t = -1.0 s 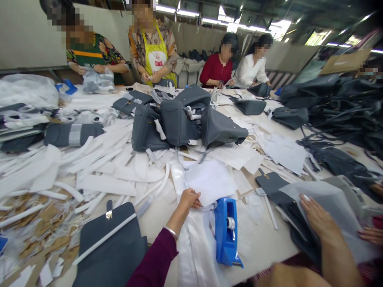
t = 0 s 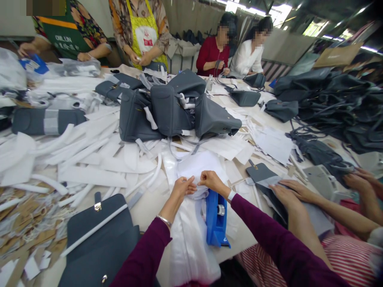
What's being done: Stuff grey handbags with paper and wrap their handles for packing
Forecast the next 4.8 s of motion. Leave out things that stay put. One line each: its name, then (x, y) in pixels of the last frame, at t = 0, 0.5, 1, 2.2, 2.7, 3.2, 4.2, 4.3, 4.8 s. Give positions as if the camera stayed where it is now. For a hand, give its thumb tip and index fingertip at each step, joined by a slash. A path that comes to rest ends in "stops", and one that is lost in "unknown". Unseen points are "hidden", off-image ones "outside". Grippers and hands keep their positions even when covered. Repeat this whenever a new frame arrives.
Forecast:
white tissue paper sheet: (202, 170) (202, 170) (202, 169) (201, 172) (204, 170) (202, 190) (185, 270) (186, 271) outside
left hand: (195, 175)/(190, 181) (198, 183)/(191, 181) (198, 186)/(192, 182) (190, 183)/(184, 174) (199, 183)/(197, 179) (188, 204)/(186, 193) unknown
right hand: (198, 184)/(202, 182) (199, 187)/(202, 184) (203, 183)/(203, 183) (206, 175)/(205, 175) (217, 167)/(217, 167) (191, 233)/(183, 232) (189, 271)/(192, 261) (192, 271)/(193, 262) (199, 273)/(199, 271)

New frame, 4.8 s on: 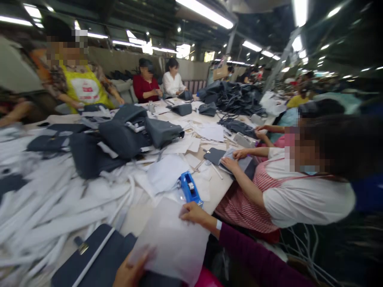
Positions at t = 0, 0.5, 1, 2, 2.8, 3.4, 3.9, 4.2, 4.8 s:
white tissue paper sheet: (172, 239) (160, 247) (132, 281) outside outside outside outside outside outside
left hand: (149, 252)/(150, 243) (132, 271)/(132, 268) outside outside (100, 286)/(98, 281) (102, 284)/outside outside/(96, 275) outside/(94, 277) unknown
right hand: (182, 219)/(182, 218) (165, 227)/(168, 228) (140, 245)/(145, 242) outside (111, 284)/(108, 268) (110, 279)/(116, 261) (118, 266)/(115, 253) (117, 261)/(115, 256) unknown

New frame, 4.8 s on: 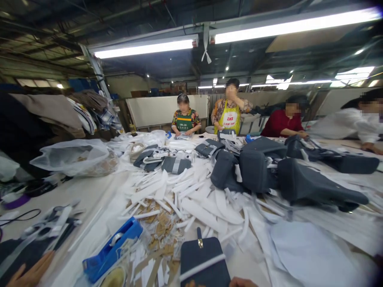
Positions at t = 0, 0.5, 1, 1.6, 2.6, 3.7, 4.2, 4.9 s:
long white foam strip: (203, 266) (199, 272) outside hidden hidden hidden hidden hidden
grey handbag with tissue under its flap: hidden hidden hidden hidden hidden (177, 214) (177, 214) (196, 233)

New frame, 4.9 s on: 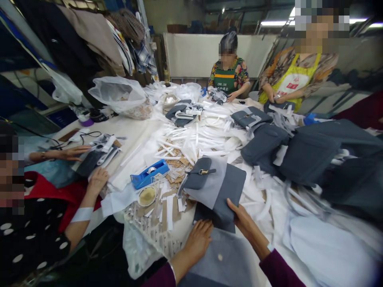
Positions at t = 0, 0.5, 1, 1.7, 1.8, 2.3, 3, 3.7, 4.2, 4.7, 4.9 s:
grey flap handbag with gold clasp: (217, 259) (217, 259) (217, 259) (217, 259) (217, 259) (223, 280) outside outside outside outside outside
white tissue paper sheet: (218, 257) (218, 257) (218, 257) (218, 257) (218, 257) (221, 256) (220, 270) (218, 275) (219, 277) (211, 273) (208, 270)
grey handbag with tissue under its flap: (214, 190) (213, 185) (197, 149) stops
left hand: (213, 240)/(215, 226) (210, 239)/(216, 225) (211, 237)/(216, 225) (213, 239)/(219, 228) (214, 240)/(219, 228) (215, 241)/(219, 228) (214, 256)/(213, 239) (205, 256)/(204, 231) (203, 256)/(203, 231) (199, 254)/(203, 231) (196, 253)/(202, 231)
right hand: (229, 199)/(224, 196) (226, 197)/(221, 193) (208, 173)/(206, 172) (225, 236)/(222, 230) (225, 229)/(220, 222) (223, 190)/(221, 187) (226, 251)/(222, 248) (225, 256)/(224, 257) (224, 261)/(224, 262) (224, 270)/(219, 268) (223, 272)/(215, 267)

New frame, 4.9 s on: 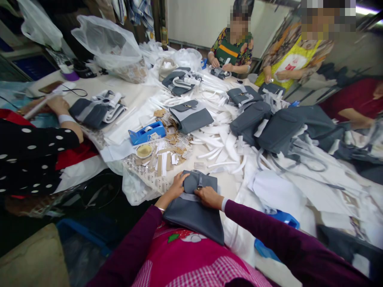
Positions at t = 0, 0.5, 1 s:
white tissue paper sheet: (191, 197) (207, 191) (206, 200)
left hand: (183, 188)/(189, 175) (189, 185)/(198, 178) (194, 192)/(204, 184)
right hand: (202, 198)/(197, 196) (197, 196)/(194, 194) (216, 215)/(213, 216)

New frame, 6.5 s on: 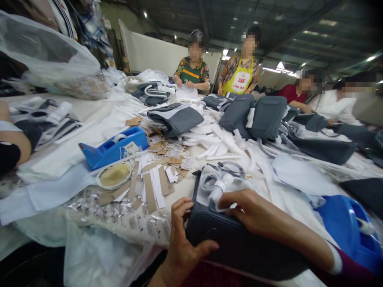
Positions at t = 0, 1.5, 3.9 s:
grey flap handbag with gold clasp: (239, 231) (216, 228) (271, 227)
white tissue paper sheet: (211, 185) (201, 195) (267, 203)
left hand: (214, 248)/(191, 207) (193, 216)/(202, 226) unknown
right hand: (233, 213)/(221, 215) (219, 239)/(212, 224) (294, 250)/(289, 249)

